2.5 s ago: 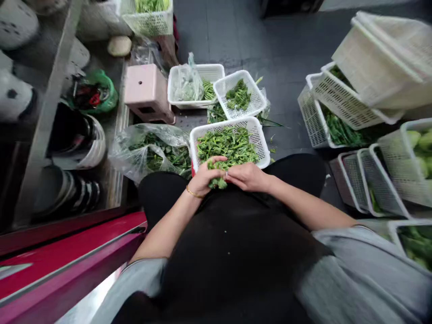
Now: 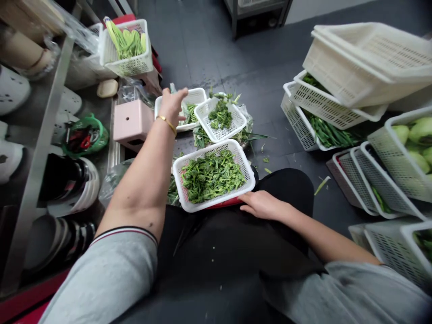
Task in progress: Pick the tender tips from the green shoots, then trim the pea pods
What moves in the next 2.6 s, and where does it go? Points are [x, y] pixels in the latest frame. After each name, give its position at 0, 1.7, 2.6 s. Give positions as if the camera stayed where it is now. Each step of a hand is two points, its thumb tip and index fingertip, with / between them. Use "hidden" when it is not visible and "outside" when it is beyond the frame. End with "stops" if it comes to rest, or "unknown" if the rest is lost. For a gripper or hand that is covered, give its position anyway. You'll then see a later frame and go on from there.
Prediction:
large white basket of green shoots: [213, 176] [216, 160] [216, 160]
small green sprig: hidden [253, 112] [264, 114]
right hand: [242, 207]/[241, 202] [260, 122]/[259, 124] [269, 112]/[267, 115]

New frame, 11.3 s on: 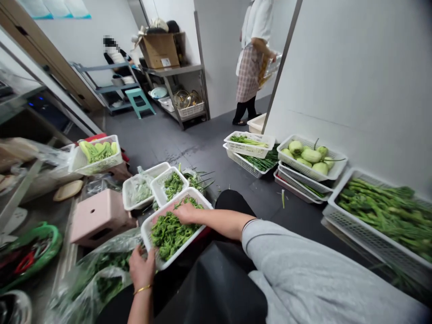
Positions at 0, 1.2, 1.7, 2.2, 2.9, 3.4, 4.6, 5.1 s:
large white basket of green shoots: [177, 227] [180, 216] stops
handful of green shoot tips: hidden [169, 242] [147, 260] [162, 238] [154, 242] [165, 230] [159, 251] [171, 246]
left hand: [156, 245]/[150, 243] [172, 231]/[176, 233] [145, 247]/[148, 254] [164, 224]/[165, 225] [164, 228]/[167, 230] [173, 220]/[170, 218] [159, 235]/[161, 238] [173, 231]/[178, 232]
right hand: [183, 218]/[179, 216] [170, 227]/[173, 228] [198, 231]/[190, 230] [173, 225]/[173, 225] [179, 216]/[176, 215] [179, 210]/[177, 211] [186, 214]/[187, 214] [177, 219]/[173, 217]

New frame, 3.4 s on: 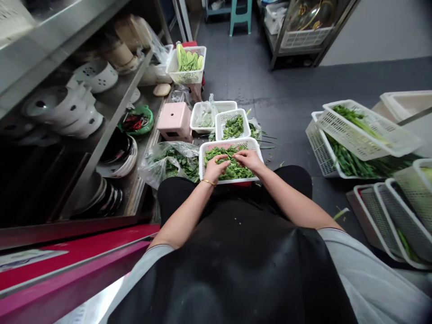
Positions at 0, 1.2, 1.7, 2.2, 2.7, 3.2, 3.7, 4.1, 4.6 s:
handful of green shoot tips: [220, 164] [209, 175] [222, 180] [224, 183] [209, 176] [217, 172] [211, 177] [212, 170] [205, 187]
left hand: [230, 161]/[227, 157] [214, 164]/[213, 167] [229, 169]/[231, 173] [230, 174]/[228, 178] [212, 162]/[207, 167] [223, 163]/[223, 161] [216, 167]/[216, 166] [222, 164]/[220, 164] [203, 176]/[207, 178]
right hand: [237, 155]/[233, 156] [238, 163]/[239, 163] [236, 163]/[231, 158] [229, 175]/[228, 175] [246, 164]/[242, 165] [234, 164]/[234, 163] [229, 154]/[229, 151] [227, 173]/[226, 176] [229, 183]/[231, 184]

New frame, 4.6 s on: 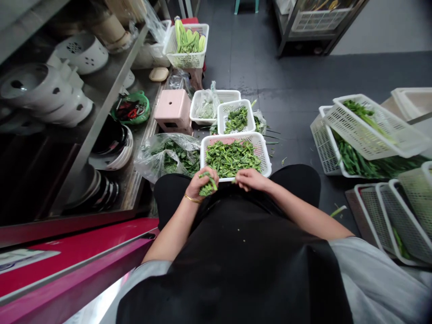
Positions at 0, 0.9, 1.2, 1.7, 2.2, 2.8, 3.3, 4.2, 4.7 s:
handful of green shoot tips: [208, 186] [225, 185] [220, 197] [224, 190] [217, 177] [215, 173] [219, 163] [228, 159] [224, 127]
left hand: [207, 175]/[210, 176] [235, 182]/[235, 184] [232, 193]/[231, 197] [237, 187]/[237, 191] [226, 167]/[226, 163] [223, 163]/[223, 163] [226, 157]/[227, 153] [235, 160]/[235, 158] [233, 116]/[229, 119]

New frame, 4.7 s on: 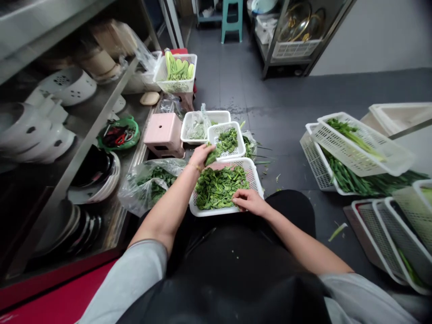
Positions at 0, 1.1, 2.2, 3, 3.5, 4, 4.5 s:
handful of green shoot tips: hidden [204, 201] [217, 206] [207, 200] [214, 211] [203, 205] [218, 201]
left hand: [218, 147]/[215, 147] [206, 195]/[207, 193] [221, 196]/[218, 198] [214, 189]/[217, 190] [222, 203]/[221, 203] [210, 198]/[210, 191] [226, 207]/[226, 201]
right hand: [233, 199]/[236, 202] [206, 182]/[207, 178] [219, 200]/[223, 203] [228, 183]/[232, 186] [226, 202]/[230, 211] [234, 179]/[229, 175] [230, 205]/[229, 209]

